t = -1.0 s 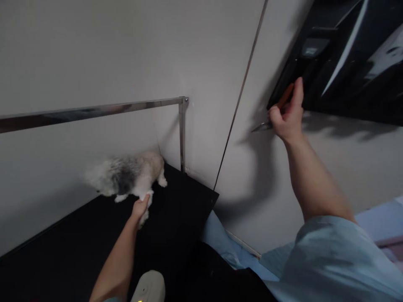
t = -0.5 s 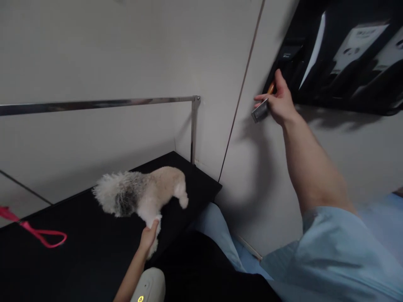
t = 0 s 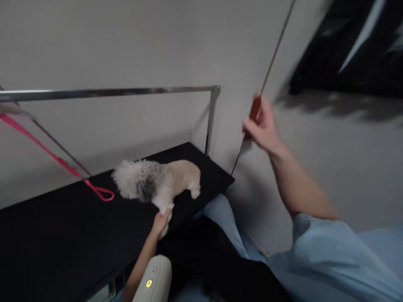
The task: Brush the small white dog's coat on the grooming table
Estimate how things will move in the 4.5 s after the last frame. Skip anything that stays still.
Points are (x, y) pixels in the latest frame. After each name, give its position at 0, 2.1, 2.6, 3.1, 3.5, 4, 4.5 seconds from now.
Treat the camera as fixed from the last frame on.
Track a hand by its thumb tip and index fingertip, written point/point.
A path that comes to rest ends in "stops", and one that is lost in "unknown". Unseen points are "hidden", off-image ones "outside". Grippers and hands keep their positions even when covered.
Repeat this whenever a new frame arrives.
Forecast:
slicker brush with wooden handle: (253, 120) (171, 196) (176, 190) (176, 193) (162, 231) (170, 213) (182, 200)
left hand: (172, 207)/(172, 211) (174, 246)/(176, 236) (172, 245)/(177, 238) (161, 247)/(159, 239) (149, 242)/(147, 261) (167, 245)/(165, 252) (172, 253)/(172, 252)
right hand: (230, 138)/(229, 139) (166, 200)/(167, 198) (169, 202)/(171, 198) (170, 202)/(173, 202) (165, 216)/(168, 212) (169, 216)/(171, 211) (176, 213)/(178, 210)

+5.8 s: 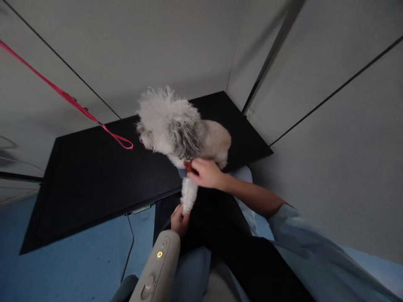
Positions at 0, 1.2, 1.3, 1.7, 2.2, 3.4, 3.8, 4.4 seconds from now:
slicker brush with wooden handle: (187, 169) (203, 162) (188, 184) (193, 172) (189, 181) (208, 144) (223, 139) (223, 132)
small white dog: (188, 134) (187, 127) (188, 127) (187, 127) (187, 129) (181, 140) (189, 133) (188, 126)
left hand: (190, 209)/(190, 208) (178, 202)/(179, 203) (178, 202)/(178, 206) (172, 201)/(174, 207) (174, 206)/(173, 210) (182, 198)/(180, 204) (183, 185)/(178, 194) (180, 172)/(178, 184)
right hand: (190, 171)/(193, 171) (196, 173)/(197, 170) (189, 182)/(193, 179) (191, 178)/(193, 176) (190, 183)/(191, 179) (204, 149)/(205, 147) (216, 138)/(216, 139) (226, 131)/(226, 134)

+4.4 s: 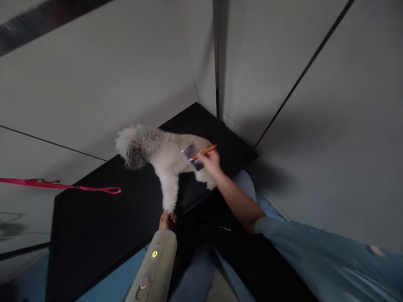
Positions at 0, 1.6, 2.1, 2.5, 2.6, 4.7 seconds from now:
slicker brush with wooden handle: (197, 154) (208, 160) (203, 177) (224, 162) (231, 162) (204, 188)
small white dog: (166, 154) (175, 142) (185, 142) (191, 142) (191, 141) hidden
left hand: (169, 204)/(170, 216) (202, 160)/(206, 163) (202, 167)/(209, 167) (208, 180)/(208, 190) (208, 179)/(209, 189) unknown
right hand: (199, 154)/(202, 155) (211, 157)/(213, 156) (207, 168)/(209, 165) (217, 175)/(219, 174) (219, 173)/(220, 171) (205, 177)/(210, 174)

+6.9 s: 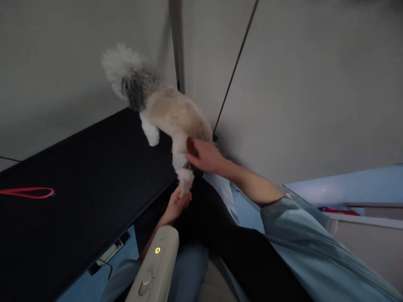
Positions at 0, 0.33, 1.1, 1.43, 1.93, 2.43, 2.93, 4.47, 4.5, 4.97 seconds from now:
slicker brush with wooden handle: (190, 153) (200, 138) (193, 148) (193, 153) (197, 167) (195, 173) (182, 157) (182, 179) (183, 182) (191, 174)
left hand: (191, 193)/(189, 193) (187, 194)/(187, 189) (179, 194)/(183, 193) (183, 200)/(187, 193) (186, 203)/(191, 196) (185, 199)/(185, 201) (187, 198)/(194, 190) (196, 200)/(202, 201) (197, 200)/(202, 202) (185, 200)/(189, 200)
right hand: (186, 158)/(189, 156) (192, 151)/(194, 147) (193, 155)/(191, 151) (189, 165)/(188, 163) (194, 176)/(196, 173) (194, 176)/(194, 173) (182, 160)/(184, 158) (184, 173)/(187, 170) (184, 176)/(188, 174) (193, 167)/(195, 164)

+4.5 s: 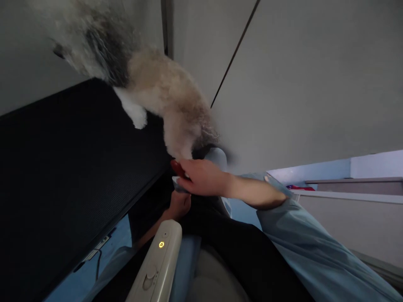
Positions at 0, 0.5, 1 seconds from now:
slicker brush with wooden handle: (178, 175) (187, 166) (183, 168)
left hand: (191, 191)/(196, 192) (180, 193)/(184, 192) (150, 190)/(153, 203)
right hand: (179, 169)/(183, 166) (190, 159)/(191, 155) (183, 167)/(184, 162)

